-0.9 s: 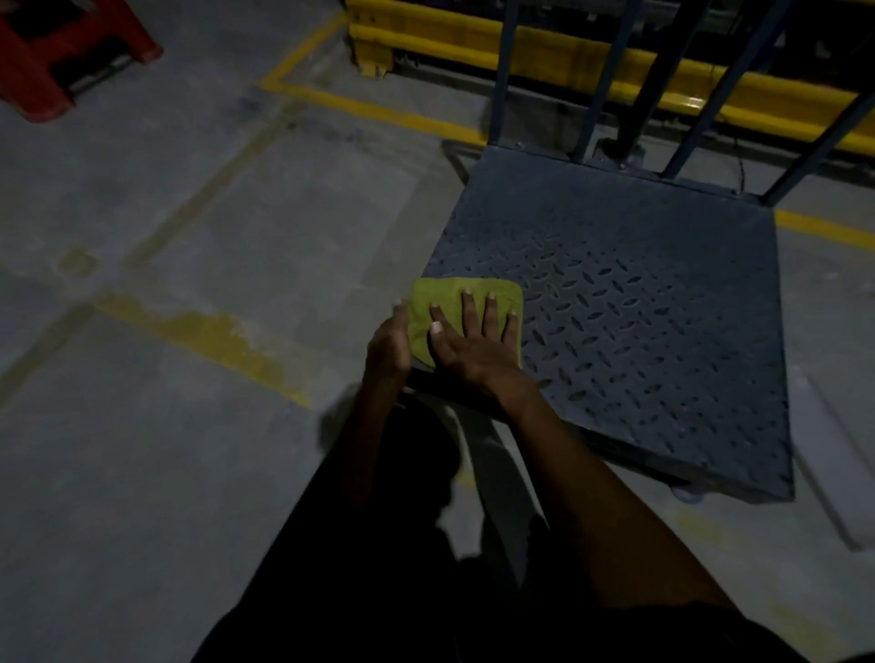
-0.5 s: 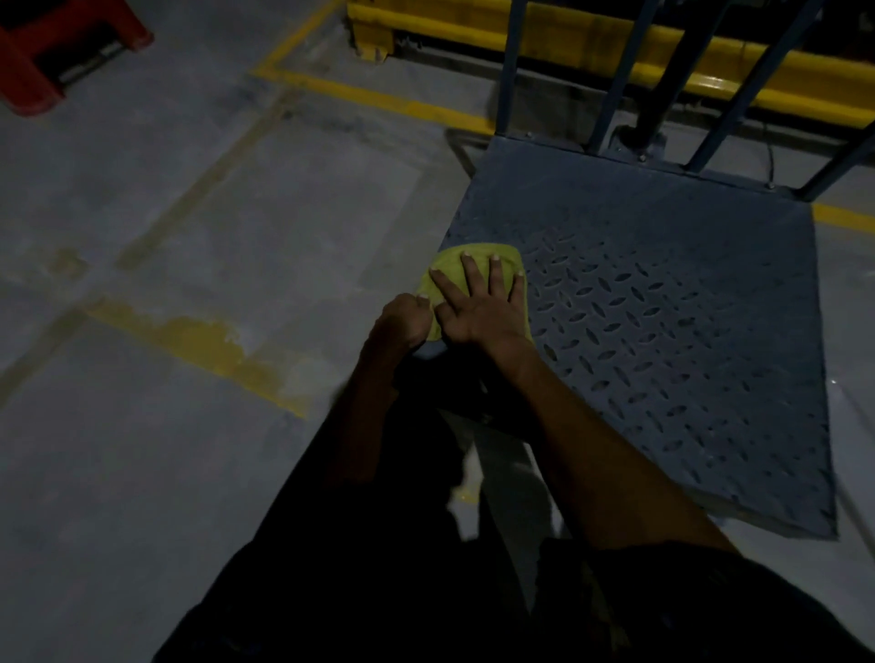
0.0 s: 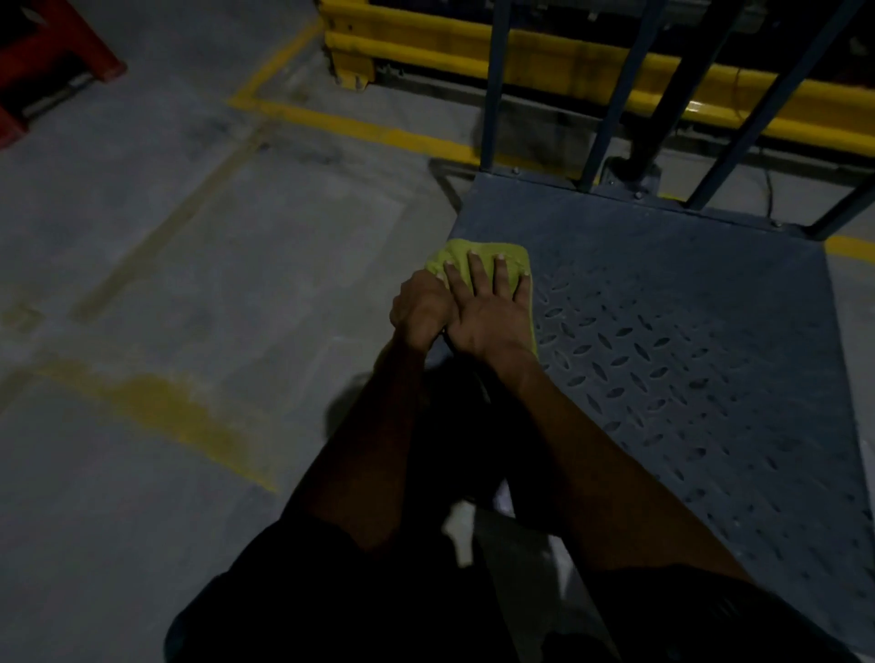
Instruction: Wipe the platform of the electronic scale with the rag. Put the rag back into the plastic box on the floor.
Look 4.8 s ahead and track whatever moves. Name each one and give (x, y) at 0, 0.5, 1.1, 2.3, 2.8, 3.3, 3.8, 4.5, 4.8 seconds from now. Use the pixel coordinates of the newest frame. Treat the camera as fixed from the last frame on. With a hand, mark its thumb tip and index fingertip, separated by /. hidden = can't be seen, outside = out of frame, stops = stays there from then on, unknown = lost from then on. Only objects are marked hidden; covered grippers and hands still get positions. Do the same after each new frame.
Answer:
yellow-green rag: (481, 284) (509, 210) (477, 246) (631, 417) (765, 261) hidden hidden hidden hidden
left hand: (444, 281)/(429, 289) (475, 191)/(469, 201) (510, 271)/(514, 248) (620, 341)/(656, 300) outside/(701, 178) unknown
right hand: (447, 299)/(452, 261) (476, 214)/(496, 185) (527, 265)/(525, 277) (735, 313)/(696, 338) outside unknown

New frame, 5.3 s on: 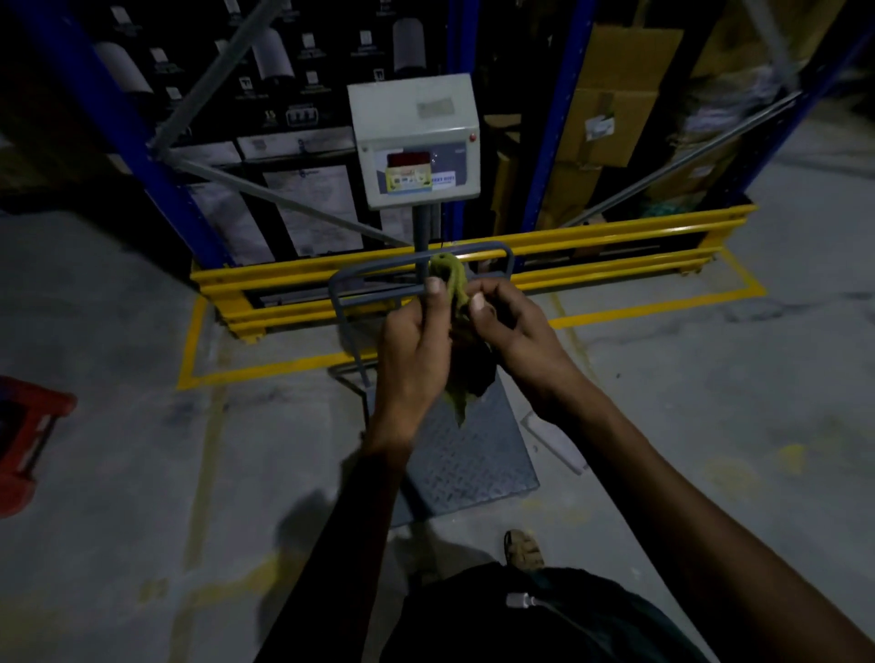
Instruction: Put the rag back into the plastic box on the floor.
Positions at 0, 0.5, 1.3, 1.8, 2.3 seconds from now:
yellow-green rag: (459, 328) (587, 330) (600, 399) (567, 431) (561, 434)
left hand: (437, 277)/(474, 306) (575, 299)/(546, 290) (583, 396)/(576, 405) (564, 439)/(562, 442) (568, 439)/(558, 444)
right hand: (463, 313)/(461, 300) (618, 290)/(610, 267) (607, 404)/(607, 393) (575, 434)/(571, 424) (576, 445)/(579, 445)

